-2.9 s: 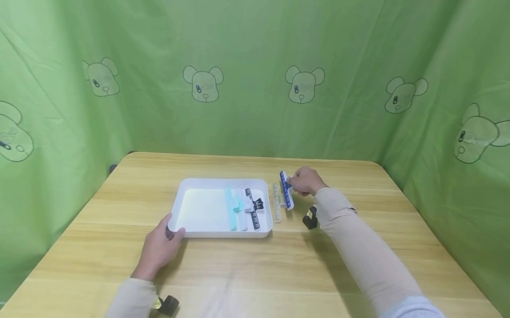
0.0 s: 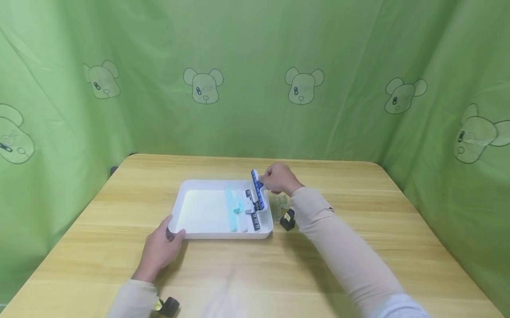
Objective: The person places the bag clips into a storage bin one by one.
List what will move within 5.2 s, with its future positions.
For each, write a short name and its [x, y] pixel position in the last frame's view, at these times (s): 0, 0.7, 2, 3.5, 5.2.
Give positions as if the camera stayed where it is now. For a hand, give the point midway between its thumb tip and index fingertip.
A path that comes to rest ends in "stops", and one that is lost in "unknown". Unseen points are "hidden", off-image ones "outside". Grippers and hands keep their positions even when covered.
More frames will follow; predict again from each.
blue bag clip: [258, 190] [251, 192] [240, 196] [228, 204] [217, 210]
right hand: [275, 181] [267, 183] [255, 187] [244, 194] [238, 200]

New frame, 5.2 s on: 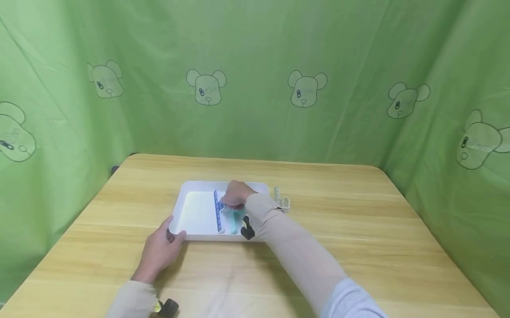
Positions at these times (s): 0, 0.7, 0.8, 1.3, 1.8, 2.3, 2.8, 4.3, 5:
right hand: [239, 202] [242, 200] [245, 198] [263, 191] [288, 189] [302, 199] [301, 204] [301, 192] [294, 187]

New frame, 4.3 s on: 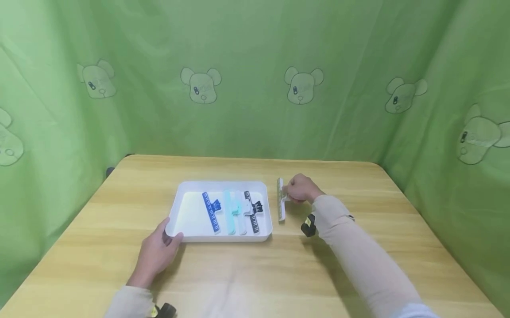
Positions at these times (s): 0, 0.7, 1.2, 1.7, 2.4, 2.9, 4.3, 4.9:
beige bag clip: [281, 199] [275, 194] [271, 191] [265, 190] [257, 192] [251, 194] [238, 200] [231, 203]
right hand: [299, 191] [292, 186] [287, 183] [282, 183] [273, 184] [268, 186] [254, 192] [248, 195]

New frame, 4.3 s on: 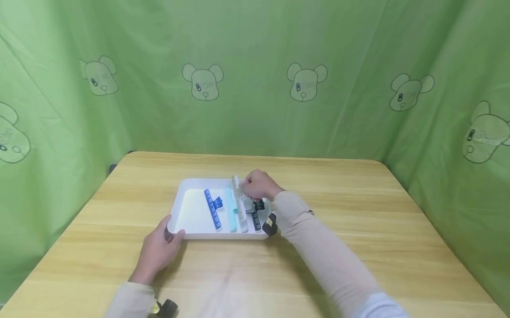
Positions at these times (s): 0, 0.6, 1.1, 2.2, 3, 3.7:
beige bag clip: [239, 198] [232, 201] [232, 203] [219, 210] stops
right hand: [256, 189] [250, 193] [248, 194] [240, 204] [238, 204] [254, 191]

